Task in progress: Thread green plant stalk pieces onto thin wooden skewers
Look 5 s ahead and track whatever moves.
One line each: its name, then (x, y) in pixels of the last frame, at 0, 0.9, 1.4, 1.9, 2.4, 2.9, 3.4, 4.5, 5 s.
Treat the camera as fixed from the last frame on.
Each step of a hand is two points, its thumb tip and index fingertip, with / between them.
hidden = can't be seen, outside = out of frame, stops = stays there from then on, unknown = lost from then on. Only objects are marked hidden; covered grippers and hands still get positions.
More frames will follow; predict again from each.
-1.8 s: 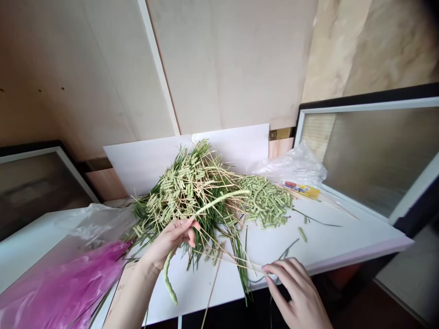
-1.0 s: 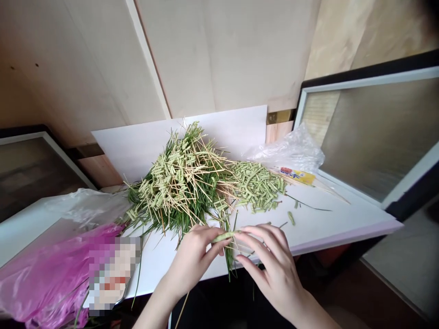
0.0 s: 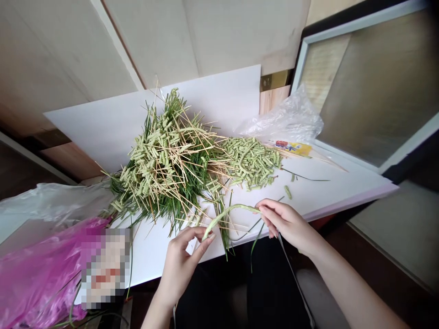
long green bean stalk: (237, 207) (237, 268) (229, 287) (266, 247) (235, 250) (226, 279) (217, 273) (239, 311) (246, 262)
left hand: (212, 237)/(212, 238) (229, 270)/(235, 271) (228, 286)/(222, 320) unknown
right hand: (259, 206)/(256, 216) (238, 267)/(252, 290) (224, 285)/(239, 299) (268, 243)/(275, 252) (234, 248)/(233, 261) (220, 280)/(239, 296) (224, 272)/(225, 291) (245, 301)/(259, 310) (243, 261)/(246, 274)

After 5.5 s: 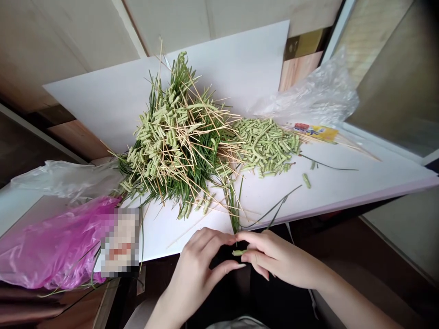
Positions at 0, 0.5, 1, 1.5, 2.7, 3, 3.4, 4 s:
long green bean stalk: (239, 252) (230, 246) (237, 270) (232, 319) (235, 258) (228, 249) (230, 253) (233, 259)
left hand: (236, 262)/(234, 245) (217, 251)/(221, 247) (239, 271)/(233, 279) (236, 328)/outside (229, 257)/(226, 240) (226, 254)/(226, 251) (228, 258)/(230, 247) (232, 263)/(232, 259)
right hand: (240, 253)/(227, 249) (236, 247)/(246, 270) (238, 272)/(252, 288) (231, 326)/(246, 321) (233, 256)/(221, 241) (233, 248)/(225, 251) (234, 252)/(242, 273) (235, 258)/(248, 277)

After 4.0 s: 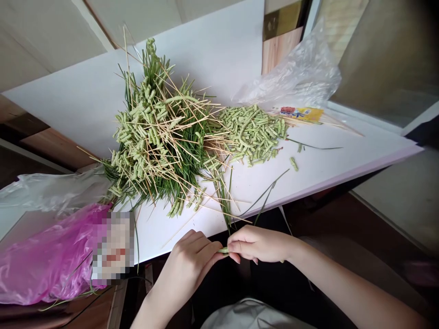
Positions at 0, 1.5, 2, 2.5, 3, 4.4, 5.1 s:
long green bean stalk: (224, 250) (243, 218) (233, 227) (233, 230) (237, 228) (235, 237) (232, 267)
left hand: (223, 254)/(224, 250) (173, 200)/(168, 196) (227, 246)/(226, 227) unknown
right hand: (226, 249)/(240, 265) (243, 218)/(253, 228) (236, 225)/(225, 220) (238, 230)/(225, 221) (243, 232)/(226, 217) (234, 233)/(244, 247) (235, 268)/(245, 275)

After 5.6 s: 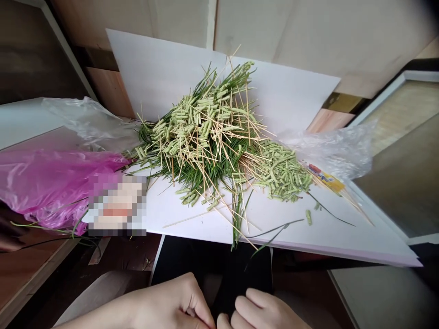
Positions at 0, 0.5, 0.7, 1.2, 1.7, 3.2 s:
long green bean stalk: (260, 256) (279, 239) (258, 260) (226, 283) (234, 267) (275, 284)
left hand: outside outside (199, 210)/(197, 212) (231, 277)/(227, 259) (231, 266)/(227, 264) outside
right hand: (233, 310)/(232, 323) (281, 245)/(276, 244) (262, 258)/(257, 262) (229, 279)/(220, 265) (239, 264)/(234, 286) (278, 286)/(276, 291)

